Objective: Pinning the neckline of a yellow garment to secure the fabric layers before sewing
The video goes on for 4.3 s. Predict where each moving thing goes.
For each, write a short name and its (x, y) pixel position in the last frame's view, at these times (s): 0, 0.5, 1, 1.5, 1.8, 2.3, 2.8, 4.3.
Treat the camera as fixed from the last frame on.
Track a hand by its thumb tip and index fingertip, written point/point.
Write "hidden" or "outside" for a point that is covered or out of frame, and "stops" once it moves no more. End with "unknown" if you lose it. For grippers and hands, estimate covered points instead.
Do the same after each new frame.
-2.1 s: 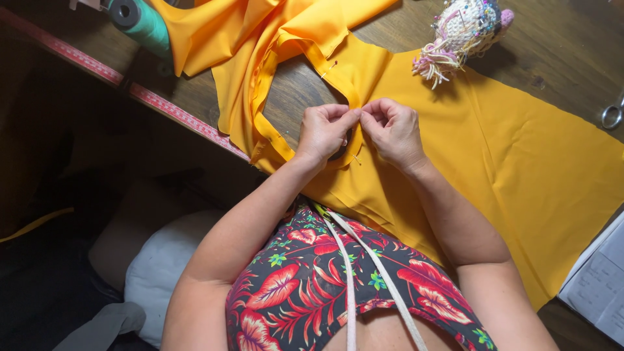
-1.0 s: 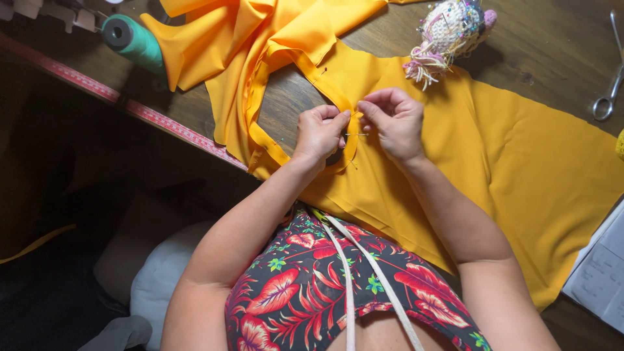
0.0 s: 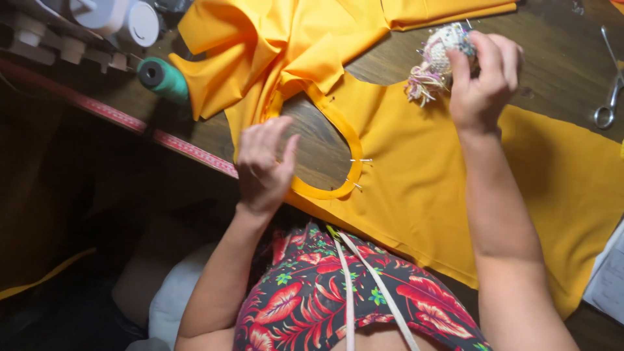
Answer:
yellow garment: (375, 117) (413, 116) (424, 111) (413, 111) (389, 90) (385, 92) (379, 95) (361, 96)
left hand: (299, 136)/(292, 120) (290, 110)/(301, 83) (333, 121)/(334, 99) (350, 131)/(341, 108) (344, 128)/(343, 114) (356, 128)/(346, 126) (341, 142)/(347, 110) (345, 126)/(335, 127)
right hand: (453, 48)/(465, 45) (470, 178)/(507, 147) (467, 182)/(501, 149) (416, 149)/(429, 131) (376, 110)/(374, 108) (377, 113)/(377, 111) (374, 111)/(382, 110) (359, 111)/(369, 112)

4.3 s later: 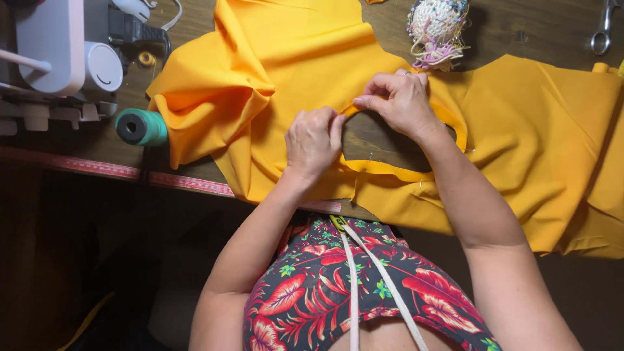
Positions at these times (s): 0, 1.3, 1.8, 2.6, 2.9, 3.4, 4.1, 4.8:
yellow garment: (356, 86) (364, 87) (368, 85) (367, 87) (367, 86) (367, 87) (375, 89) (376, 88)
left hand: (346, 120)/(335, 123) (343, 110)/(333, 113) (355, 109)/(348, 107) (356, 107)/(348, 105) (363, 110)/(358, 109) (362, 104)/(350, 102) (371, 106)/(372, 111) (356, 105)/(356, 104)
right hand: (357, 102)/(367, 100) (378, 102)/(379, 98) (379, 104)/(383, 101) (377, 105)/(378, 97) (373, 107)/(377, 102) (374, 102)/(380, 99) (391, 108)/(393, 106) (398, 112)/(387, 114)

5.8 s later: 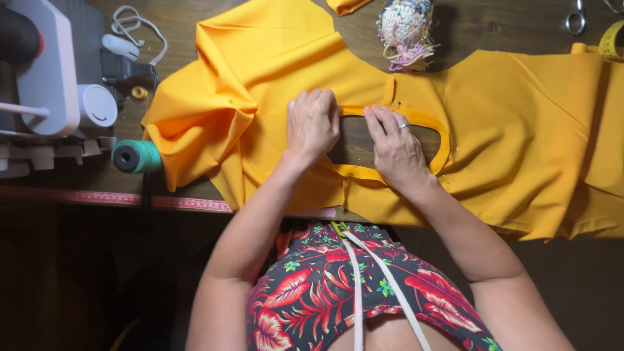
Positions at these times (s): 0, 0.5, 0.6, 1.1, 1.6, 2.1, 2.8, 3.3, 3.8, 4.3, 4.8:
yellow garment: (359, 93) (375, 92) (374, 91) (369, 91) (363, 92) (363, 91) (348, 94) (337, 93) (331, 95) stops
left hand: (338, 106)/(332, 111) (361, 104)/(356, 105) (358, 105)/(354, 107) (355, 109)/(347, 109) (346, 109)/(339, 113) (346, 110)/(340, 114) (330, 122)/(326, 130) (331, 124)/(324, 126) (326, 134)/(316, 140) (322, 134)/(317, 145) (326, 131)/(321, 126)
right hand: (380, 136)/(366, 110) (381, 136)/(369, 111) (379, 136)/(368, 111) (378, 134)/(367, 108) (380, 138)/(365, 107) (365, 120)/(361, 108) (353, 104)/(358, 109) (340, 114)/(341, 111) (330, 115)/(335, 116) stops

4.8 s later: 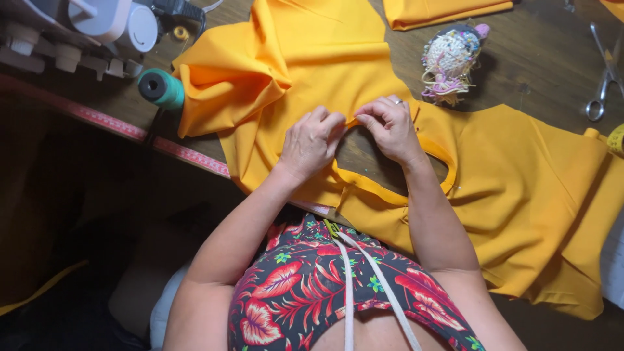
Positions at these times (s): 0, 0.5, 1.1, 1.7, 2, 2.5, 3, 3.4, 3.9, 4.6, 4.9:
yellow garment: (359, 98) (360, 99) (365, 92) (364, 92) (366, 87) (381, 96) (389, 94) (393, 102) (392, 104) (398, 107) (392, 108)
left hand: (345, 128)/(342, 123) (339, 132)/(333, 131) (341, 136)/(330, 133) (338, 134)/(330, 135) (338, 135)/(331, 134) (356, 123)/(345, 121) (354, 124)/(345, 128) (371, 125)/(357, 119) (368, 124)/(355, 126) (376, 123)/(367, 123) (373, 126)/(365, 121)
right hand: (356, 115)/(358, 116) (349, 123)/(352, 120) (347, 120)/(352, 119) (347, 115)/(353, 119) (349, 116)/(354, 116) (366, 117)/(369, 114) (365, 114)/(370, 117) (379, 121)/(380, 124) (378, 116)/(383, 123) (393, 123)/(396, 131) (392, 127)/(396, 134)

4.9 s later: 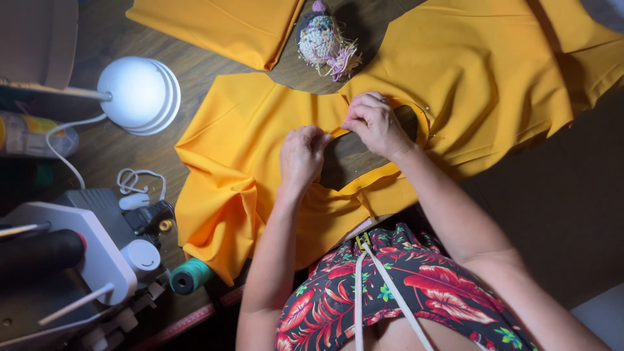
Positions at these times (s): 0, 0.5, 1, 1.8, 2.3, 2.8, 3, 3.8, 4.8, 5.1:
yellow garment: (327, 111) (322, 117) (316, 120) (316, 117) (313, 117) (314, 118) (316, 119) (322, 113) stops
left hand: (329, 136)/(321, 139) (313, 160)/(308, 158) (316, 151)/(310, 152) (307, 141)/(300, 149) (309, 144)/(299, 145) (351, 159)/(324, 140) (355, 160)/(324, 139) (357, 159)/(330, 133) stops
right hand: (341, 121)/(349, 121) (335, 127)/(338, 125) (325, 136)/(326, 134) (327, 132)/(325, 129) (329, 132)/(324, 136) (328, 131)/(321, 129) (339, 121)/(329, 119) (348, 138)/(336, 127) (325, 17)/(328, 20) (332, 66)/(332, 69)

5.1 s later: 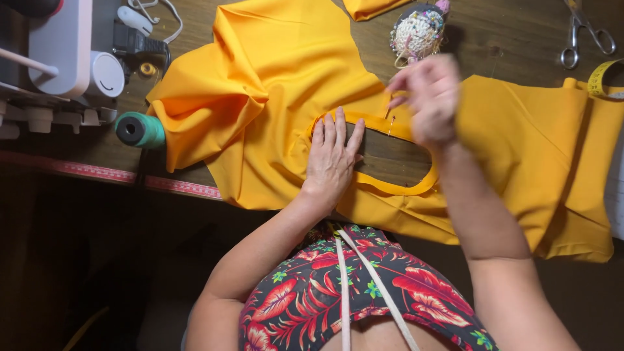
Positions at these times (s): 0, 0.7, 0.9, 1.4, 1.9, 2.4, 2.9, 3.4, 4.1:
yellow garment: (363, 103) (357, 101) (357, 102) (354, 100) (352, 100) (346, 100) (344, 101) (342, 100) (350, 101)
sewing pin: (398, 82) (365, 118) (366, 117) (363, 109) (361, 108) (356, 109) (353, 108) (350, 106) (358, 109)
right hand: (418, 67)/(415, 69) (371, 108)/(371, 113) (371, 106)/(371, 111) (365, 98)/(365, 100) (362, 99)/(359, 96) (358, 105)/(353, 99) (356, 109)/(355, 100) (357, 110)/(354, 101) (364, 113)/(358, 106)

